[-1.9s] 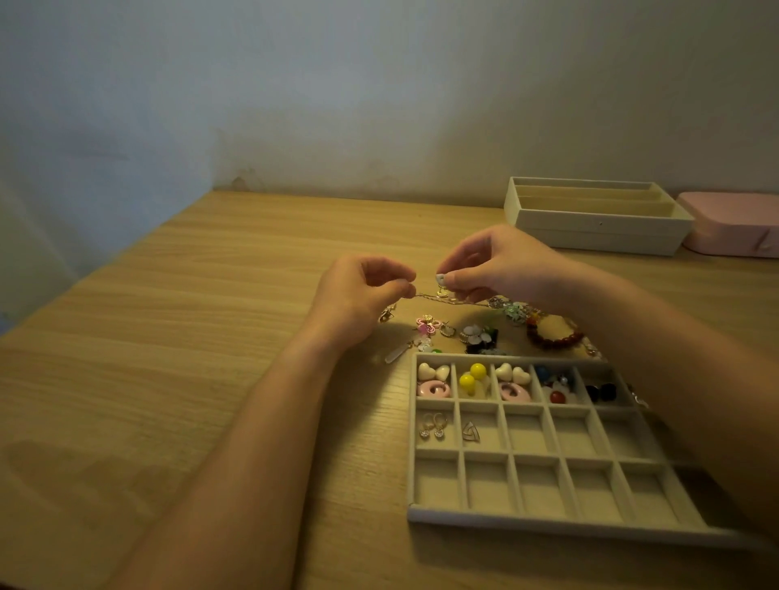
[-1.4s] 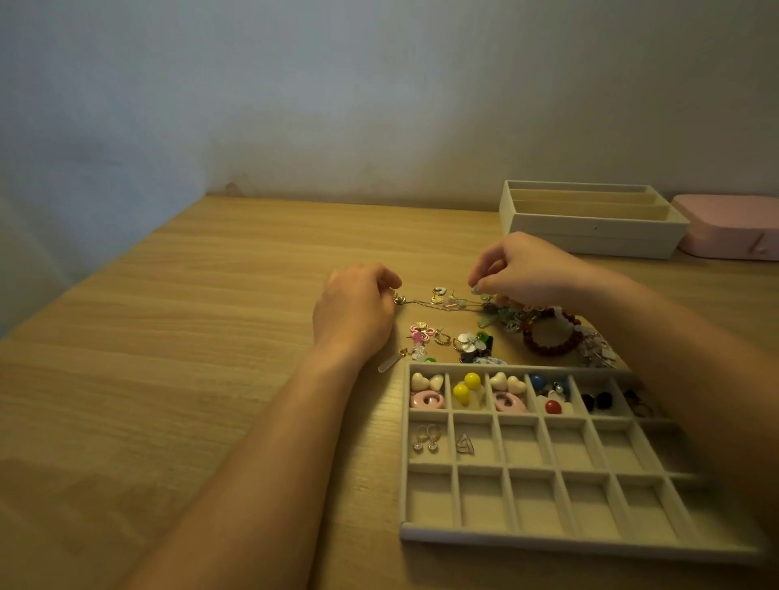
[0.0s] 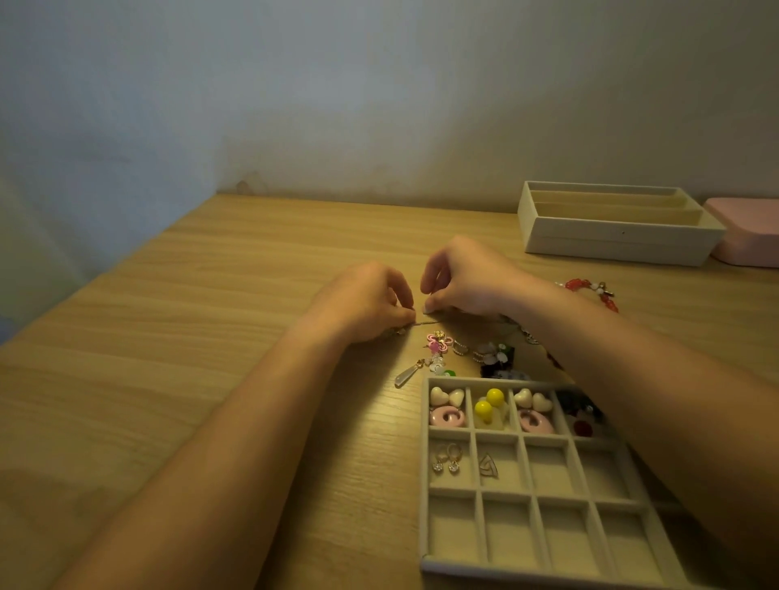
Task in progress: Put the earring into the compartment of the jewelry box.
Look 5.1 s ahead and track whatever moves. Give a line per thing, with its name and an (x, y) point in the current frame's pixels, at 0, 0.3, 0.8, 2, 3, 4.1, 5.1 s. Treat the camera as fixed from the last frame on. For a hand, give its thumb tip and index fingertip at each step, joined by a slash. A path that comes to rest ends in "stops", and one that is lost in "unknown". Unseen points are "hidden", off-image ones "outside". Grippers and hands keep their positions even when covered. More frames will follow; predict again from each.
thin metal chain earring: (421, 324) (422, 324) (415, 248) hidden hidden hidden hidden
left hand: (418, 314)/(412, 307) (421, 295)/(417, 288) (392, 222)/(390, 214) (414, 305)/(417, 308) (456, 368)/(441, 336) (446, 276)/(445, 272) (502, 301)/(513, 294)
right hand: (419, 306)/(419, 293) (427, 288)/(423, 281) (407, 261)/(399, 267) (453, 318)/(443, 310) (493, 378)/(495, 350) (458, 289)/(446, 276) (560, 262)/(554, 271)

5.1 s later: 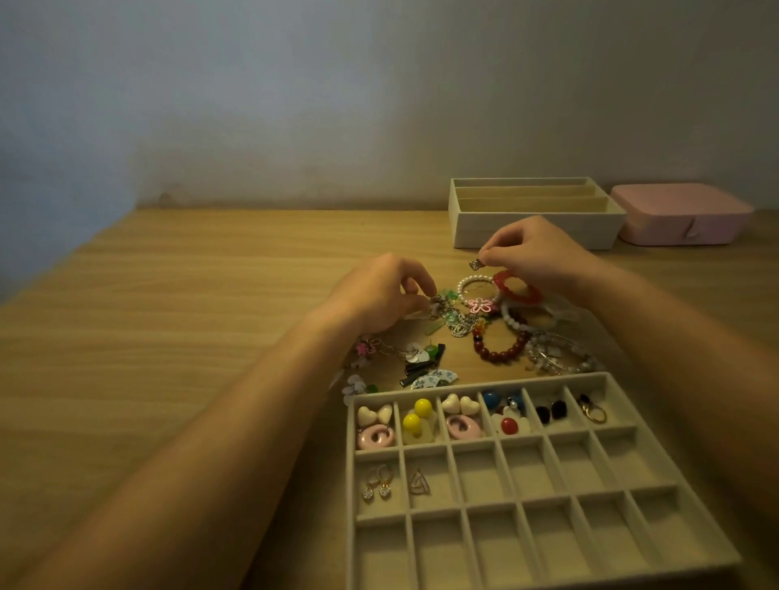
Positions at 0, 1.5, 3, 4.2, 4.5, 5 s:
fan earring with black tassel: hidden (424, 401) (338, 288) (362, 330) stops
white flower earring with green bead: (417, 354) (418, 356) (429, 287) (428, 331) (427, 342) (427, 342)
left hand: (427, 297)/(437, 290) (434, 394)/(399, 380) (336, 285)/(335, 278) (305, 348)/(309, 344) (287, 287)/(290, 287) (303, 338)/(301, 333)
right hand: (478, 255)/(473, 264) (425, 356)/(433, 348) (427, 280)/(413, 281) (387, 330)/(378, 335) (392, 309)/(380, 317) (344, 334)/(336, 333)

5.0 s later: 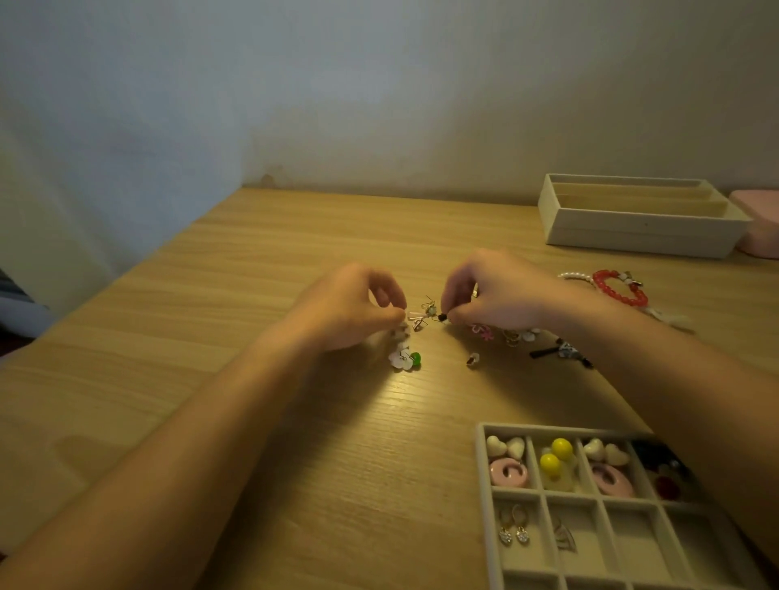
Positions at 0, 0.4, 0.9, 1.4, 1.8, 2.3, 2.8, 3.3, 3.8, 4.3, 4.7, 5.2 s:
triangular wire earring: hidden hidden hidden (542, 359) (599, 506) (591, 547) (592, 545) (598, 559) stops
small black square earring: (472, 361) (472, 361) (472, 361) (472, 361) (472, 361) (472, 361) (472, 361) (472, 361) (472, 361) (472, 361) (474, 372) (532, 323)
left hand: (406, 315)/(405, 310) (431, 320)/(429, 320) (455, 318)/(451, 319) (542, 360)/(532, 374) (557, 492)/(570, 495) (545, 494)/(561, 494) (531, 489)/(569, 498) (539, 503)/(579, 517) (510, 445)/(545, 468) (421, 339)/(438, 337) (422, 324)/(437, 318) (549, 325)/(534, 326)
right hand: (444, 316)/(437, 314) (448, 287)/(444, 297) (461, 305)/(452, 303) (536, 367)/(519, 342) (595, 502)/(580, 498) (585, 527)/(568, 537) (584, 516)/(563, 536) (610, 525)/(571, 545) (597, 455)/(575, 477) (493, 352)/(479, 353) (471, 372)/(468, 365) (533, 335)/(529, 288)

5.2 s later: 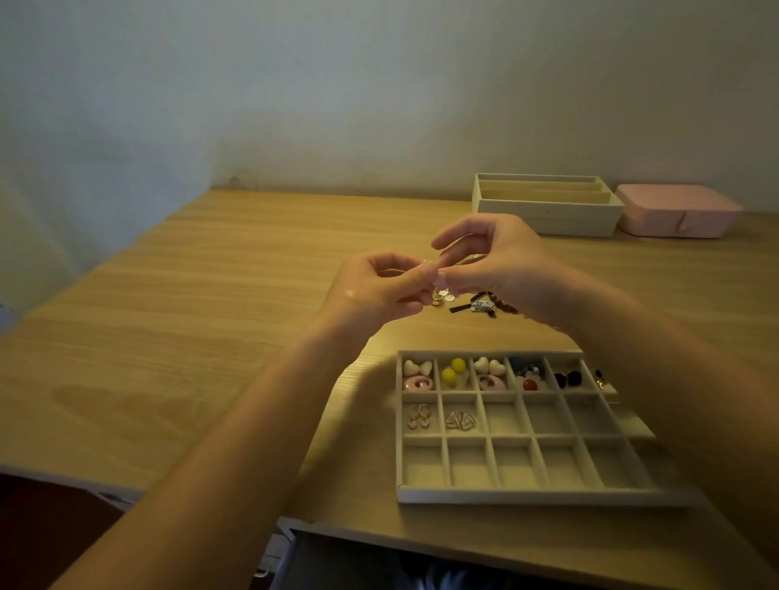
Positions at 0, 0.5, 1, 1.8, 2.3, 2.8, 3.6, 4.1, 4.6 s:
small black square earring: (436, 275) (465, 311) (497, 385) (495, 422) (494, 420) (493, 421) (473, 413) (481, 414) (481, 414)
left hand: (438, 269)/(433, 273) (470, 332)/(457, 313) (439, 354)/(427, 347) (444, 370)/(434, 364) (442, 371)/(435, 362) (443, 375)/(441, 366) (411, 363)/(415, 357) (330, 289)/(339, 285) (345, 290)/(345, 288)
right hand: (433, 280)/(432, 248) (468, 318)/(461, 310) (494, 380)/(486, 377) (490, 406)/(486, 401) (488, 397)/(485, 392) (481, 365)/(486, 365) (462, 407)/(471, 397) (432, 266)/(441, 268) (386, 286)/(386, 279)

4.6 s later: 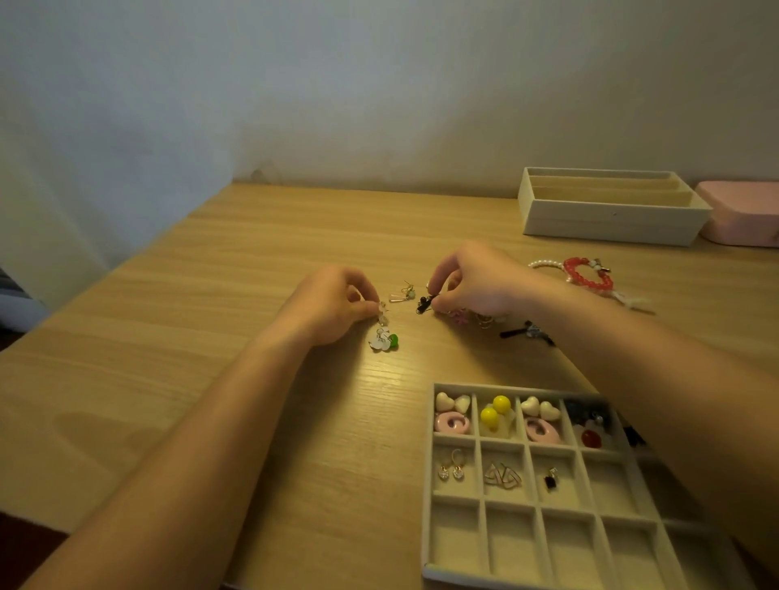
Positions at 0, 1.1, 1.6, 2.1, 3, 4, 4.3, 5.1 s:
fan earring with black tassel: (431, 300) (466, 303) (522, 269) hidden hidden hidden hidden hidden
green dangling earring: hidden hidden hidden hidden hidden (515, 274) (508, 276) (492, 282)
left hand: (378, 306)/(377, 304) (399, 321)/(394, 314) (426, 310)/(421, 300) (495, 321)/(499, 309) (480, 296)/(481, 286) (494, 296)/(488, 285) (519, 281)/(519, 278) (470, 294)/(481, 289)
right hand: (425, 303)/(425, 295) (460, 283)/(458, 288) (518, 250)/(509, 258) (534, 273)/(531, 281) (522, 322)/(516, 320) (569, 330)/(566, 312) (578, 312)/(585, 308) (596, 330)/(557, 288)

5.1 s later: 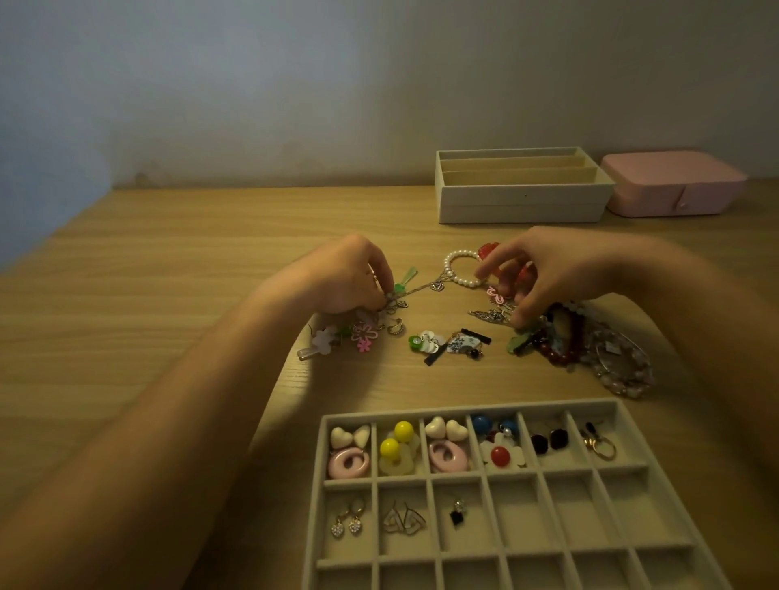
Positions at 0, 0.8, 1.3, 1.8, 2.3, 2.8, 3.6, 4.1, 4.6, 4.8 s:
white flower earring with green bead: (425, 343) (403, 327) (423, 323) stops
green dangling earring: (403, 283) (404, 284) (405, 284) (403, 290) (404, 284) (363, 292) (364, 308) stops
thin metal chain earring: (422, 287) (425, 287) (425, 287) (386, 304) (372, 275) (338, 250) hidden hidden hidden hidden
left hand: (381, 298)/(394, 291) (411, 322)/(420, 310) (391, 285)/(398, 283) (363, 291)/(368, 283) (342, 262)/(346, 261) (314, 220)/(319, 212) (319, 272)/(331, 284) (316, 280)/(330, 281) (304, 299)/(306, 283) (312, 266)/(313, 244)
right hand: (511, 324)/(472, 282) (480, 340)/(461, 328) (432, 277)/(411, 273) (401, 292)/(390, 284) (395, 258)/(381, 261) (367, 294)/(349, 283) (368, 260)/(356, 260) (373, 288)/(371, 283) (345, 266)/(329, 271) (315, 257)/(311, 254)

